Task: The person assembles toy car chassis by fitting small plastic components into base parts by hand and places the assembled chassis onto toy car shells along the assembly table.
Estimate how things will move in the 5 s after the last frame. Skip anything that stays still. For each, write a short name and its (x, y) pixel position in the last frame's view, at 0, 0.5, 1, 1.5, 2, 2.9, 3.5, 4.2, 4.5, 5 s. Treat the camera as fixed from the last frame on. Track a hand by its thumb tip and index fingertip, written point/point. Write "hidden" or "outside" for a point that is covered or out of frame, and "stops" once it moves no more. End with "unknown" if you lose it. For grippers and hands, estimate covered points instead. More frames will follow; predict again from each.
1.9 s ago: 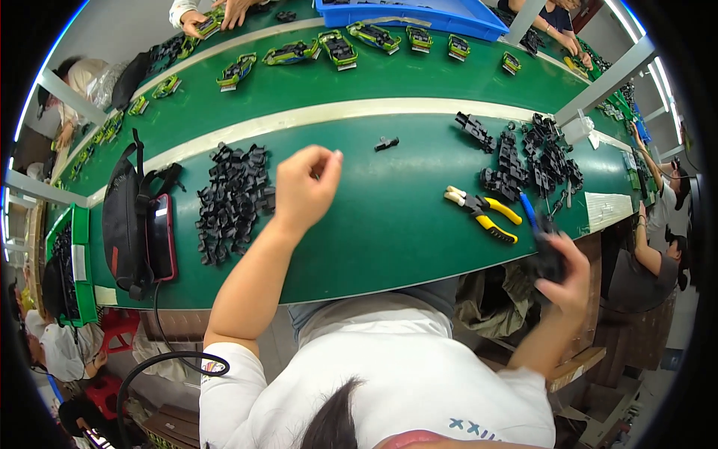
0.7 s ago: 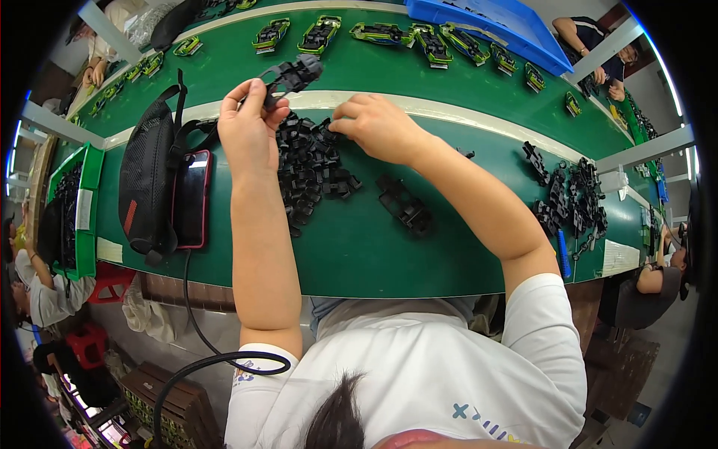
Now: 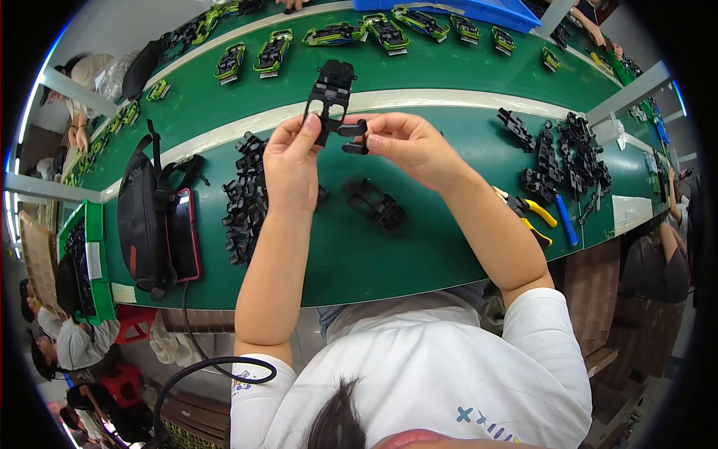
black toy car chassis: (330, 99) (343, 153) (358, 132) (365, 139) (363, 139) (355, 133) (316, 6) hidden hidden hidden
small black plastic seat piece: (353, 136) (362, 174) (372, 129) (375, 139) (373, 138) (359, 133) (315, 7) hidden hidden hidden
small black plastic seat piece: hidden hidden hidden hidden hidden hidden (318, 127) (318, 127) (318, 127) (374, 129)
left hand: (308, 119)/(310, 117) (336, 130)/(345, 127) (347, 135)/(337, 122) (352, 136)/(343, 125) (353, 137)/(341, 127) (328, 126)/(326, 121) (271, 130)/(266, 121) (368, 221)/(380, 179) (353, 217)/(371, 170) (368, 227)/(379, 186)
right hand: (367, 139)/(361, 139) (376, 190)/(375, 188) (381, 130)/(382, 127) (380, 133)/(385, 122) (377, 142)/(385, 125) (380, 158)/(379, 115) (312, 11)/outside (338, 109)/(316, 105) (321, 128)/(307, 109) (364, 131)/(368, 117)

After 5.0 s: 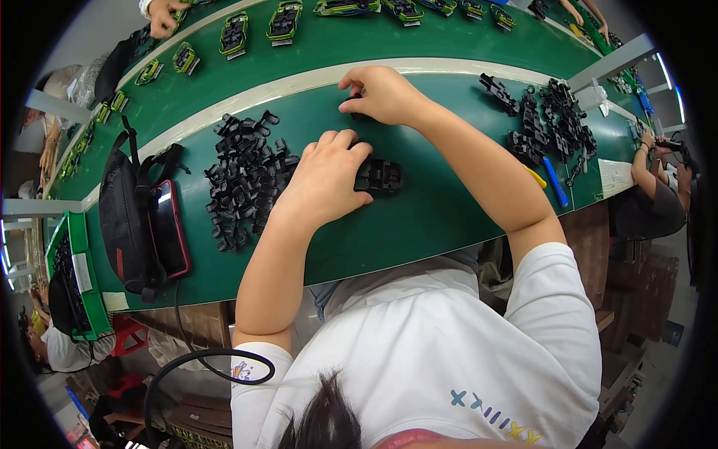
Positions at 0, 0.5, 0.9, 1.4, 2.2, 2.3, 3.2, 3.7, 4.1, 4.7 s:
black toy car chassis: (374, 176) (345, 129) (368, 108) (381, 114) (379, 108) (366, 109) outside hidden hidden hidden
small black plastic seat piece: (355, 99) (406, 86) (393, 101) (396, 111) (386, 105) (374, 107) hidden hidden hidden hidden
left hand: (357, 199)/(365, 156) (357, 126)/(345, 105) (346, 112)/(341, 98) (354, 115)/(350, 101) (340, 109)/(339, 100) (329, 104)/(331, 97) (264, 118)/(265, 113) (208, 118)/(216, 116) (203, 105)/(209, 103) (318, 102)/(316, 100)
right hand: (344, 102)/(347, 89) (414, 84)/(407, 84) (394, 102)/(394, 106) (399, 99)/(398, 93) (406, 106)/(416, 85) (406, 133)/(407, 107) outside outside (325, 196)/(288, 187) (506, 260)/(506, 259)

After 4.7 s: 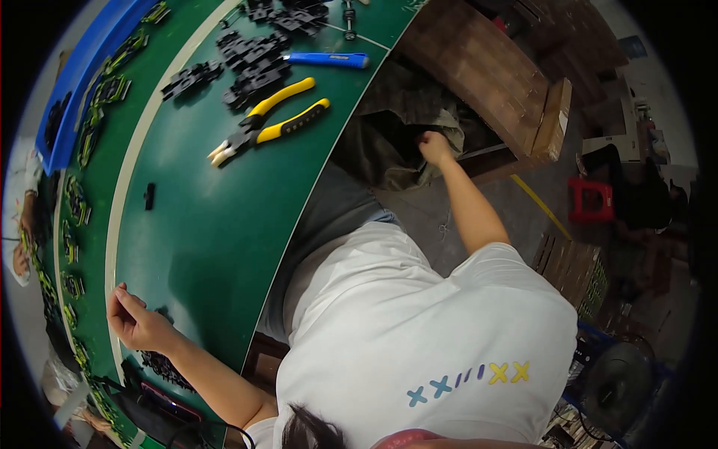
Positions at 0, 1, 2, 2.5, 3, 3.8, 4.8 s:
black toy car chassis: hidden hidden hidden (339, 134) (166, 243) (132, 275) (104, 327)
black toy car chassis: hidden hidden hidden (344, 146) (169, 257) hidden (116, 300)
black toy car chassis: hidden hidden hidden (354, 155) (195, 247) (200, 237) (200, 237)
black toy car chassis: hidden hidden hidden (362, 168) (204, 269) (219, 271) (219, 271)
black toy car chassis: hidden hidden hidden (369, 185) (208, 291) (242, 270) (242, 270)
left hand: (116, 290)/(116, 286) (128, 303)/(126, 298) (134, 285)/(134, 281) (145, 273)/(145, 275) (176, 256)/(144, 243) (118, 296)/(104, 273) (101, 334)/(88, 334)
right hand: (415, 141)/(416, 139) (340, 146)/(356, 141) (398, 137)/(400, 125) (372, 161)/(342, 132) (202, 243)/(163, 225) (107, 275)/(113, 263) (161, 186)/(153, 192)

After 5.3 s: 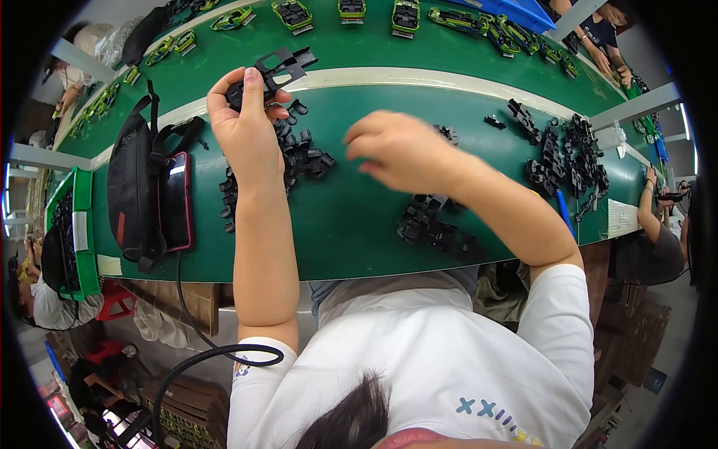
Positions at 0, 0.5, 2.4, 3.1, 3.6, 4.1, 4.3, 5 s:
black toy car chassis: (270, 75) (300, 74) (391, 117) (386, 112) (315, 2) hidden hidden hidden
black toy car chassis: (443, 137) (443, 137) (443, 137) (443, 137) (443, 137) (443, 137) (443, 137) (401, 125)
small black plastic seat piece: hidden (352, 149) (399, 117) (395, 111) (319, 1) hidden hidden hidden
left hand: (248, 70)/(244, 72) (274, 77)/(271, 67) (368, 110)/(365, 100) (354, 100)/(356, 93) (245, 86)/(249, 81) (224, 98)/(228, 97) (275, 99)/(271, 95) (314, 83)/(315, 94)
right hand: (367, 165)/(355, 154) (364, 153)/(365, 153) (403, 110)/(404, 112) (420, 114)/(429, 88) (352, 14)/(359, 5) outside outside (402, 141)/(382, 106)

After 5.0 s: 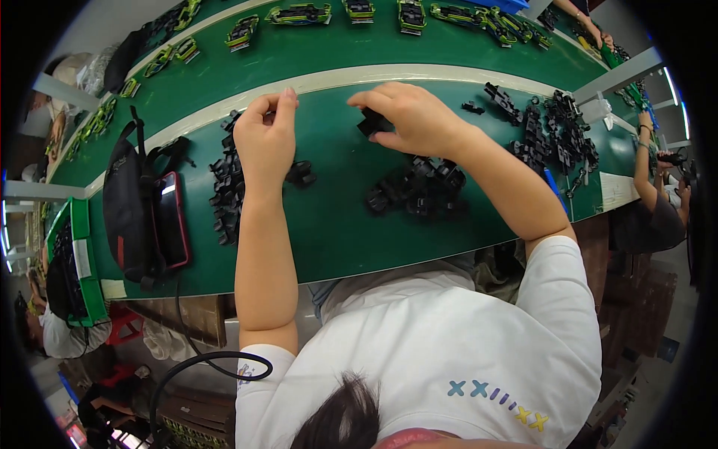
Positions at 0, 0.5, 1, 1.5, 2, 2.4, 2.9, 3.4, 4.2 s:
black toy car chassis: (376, 121) (249, 103) (255, 89) (331, 92) (362, 112) (364, 113) (371, 113) (369, 118) (326, 106)
small black plastic seat piece: (301, 174) (301, 174) (312, 172) (379, 110) (380, 109) (379, 111) (378, 112) (378, 116) (336, 104)
left hand: (287, 91)/(290, 101) (212, 92)/(220, 86) (239, 87)/(232, 79) (318, 99)/(307, 83) (362, 124)/(349, 95) (362, 121)/(350, 96) (368, 125)/(352, 98) (367, 127)/(354, 104) (317, 106)/(307, 88)
right hand: (380, 136)/(356, 105) (303, 149)/(287, 124) (329, 169)/(321, 157) (383, 107)/(379, 104) (387, 110)/(386, 102) (385, 105)/(387, 96) (380, 107)/(387, 102) (385, 113)/(387, 108) (386, 109)/(384, 95)

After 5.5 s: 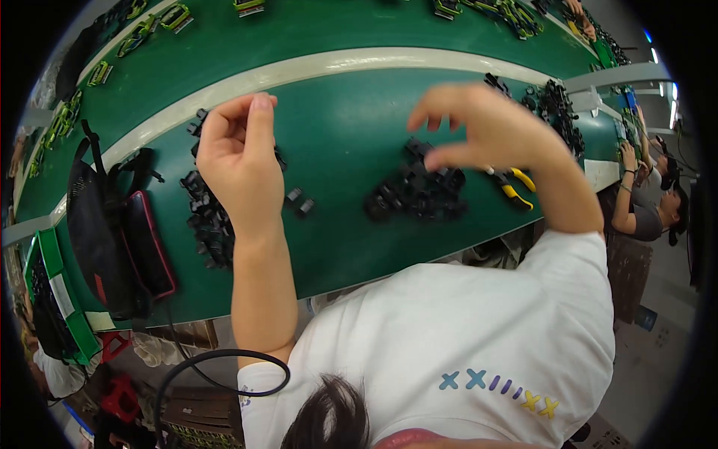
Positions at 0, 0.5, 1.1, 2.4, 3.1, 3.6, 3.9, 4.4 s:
black toy car chassis: (432, 165) (439, 113) (209, 92) (344, 114) (355, 122) (350, 126) (341, 121) outside
small black plastic seat piece: (298, 203) (298, 203) (298, 203) (365, 112) (368, 121) (363, 126) (351, 120) outside
left hand: (257, 97)/(260, 99) (348, 112)/(345, 112) (203, 114)/(193, 100) (335, 125)/(325, 101) (343, 133)/(335, 106) (342, 134)/(336, 112) (310, 122)/(315, 108) (258, 139)/(225, 111)
right hand: (438, 163)/(420, 128) (446, 138)/(452, 114) (313, 182)/(298, 160) (373, 118)/(374, 104) (375, 120)/(377, 103) (374, 122)/(379, 109) (400, 139)/(404, 105) outside

